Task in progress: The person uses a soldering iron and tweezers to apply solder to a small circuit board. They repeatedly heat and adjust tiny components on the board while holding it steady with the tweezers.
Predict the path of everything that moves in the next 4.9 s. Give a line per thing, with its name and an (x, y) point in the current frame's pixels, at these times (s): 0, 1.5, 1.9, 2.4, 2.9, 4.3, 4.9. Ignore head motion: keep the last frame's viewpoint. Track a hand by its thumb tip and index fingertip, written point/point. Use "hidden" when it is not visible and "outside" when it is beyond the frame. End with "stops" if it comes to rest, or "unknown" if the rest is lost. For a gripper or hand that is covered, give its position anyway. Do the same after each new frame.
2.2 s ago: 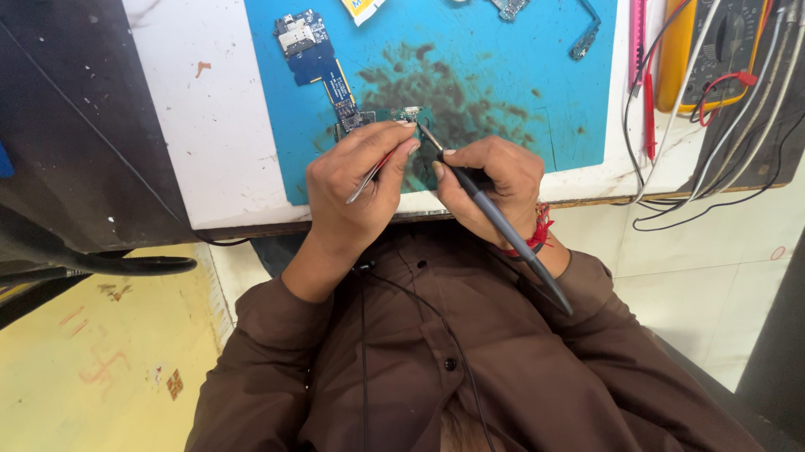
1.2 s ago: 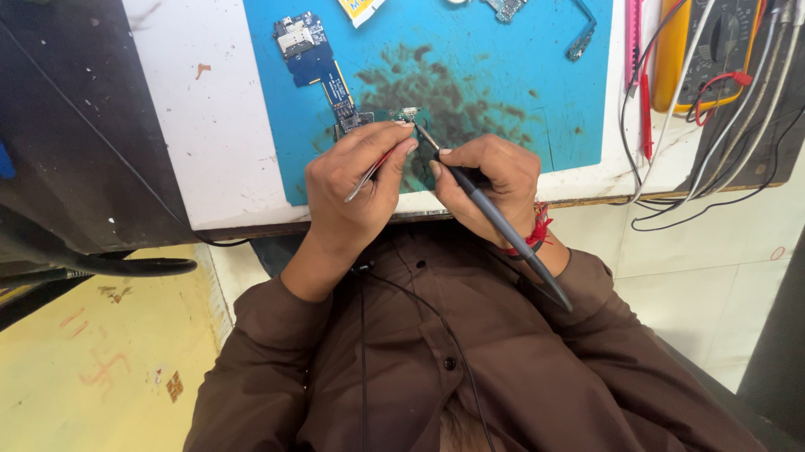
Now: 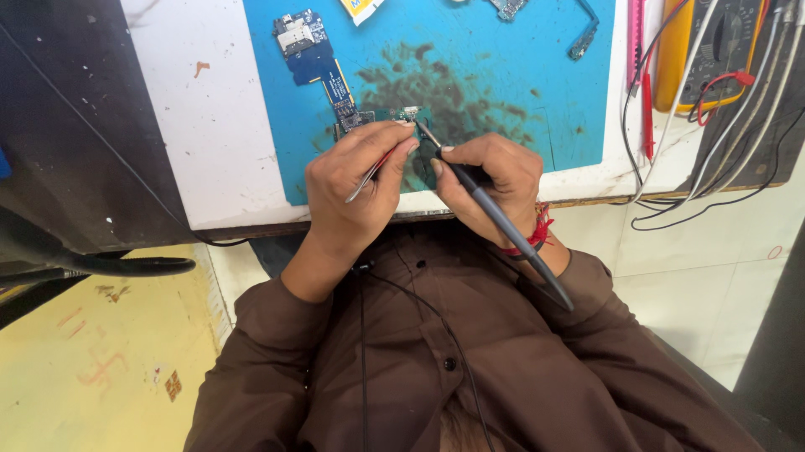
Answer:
grey soldering iron: (483, 200) (489, 200) (493, 197) (502, 209) (492, 198) stops
red-handled tweezers: (377, 164) (377, 164) (369, 162) (362, 158) (372, 154) stops
left hand: (412, 141)/(408, 128) (410, 143)/(404, 128) (408, 144)/(396, 127) (402, 142)/(388, 114) (409, 140)/(399, 125) stops
right hand: (437, 164)/(450, 154) (447, 160)/(463, 153) (453, 150)/(468, 144) (463, 166)/(470, 160) (443, 158)/(460, 152) stops

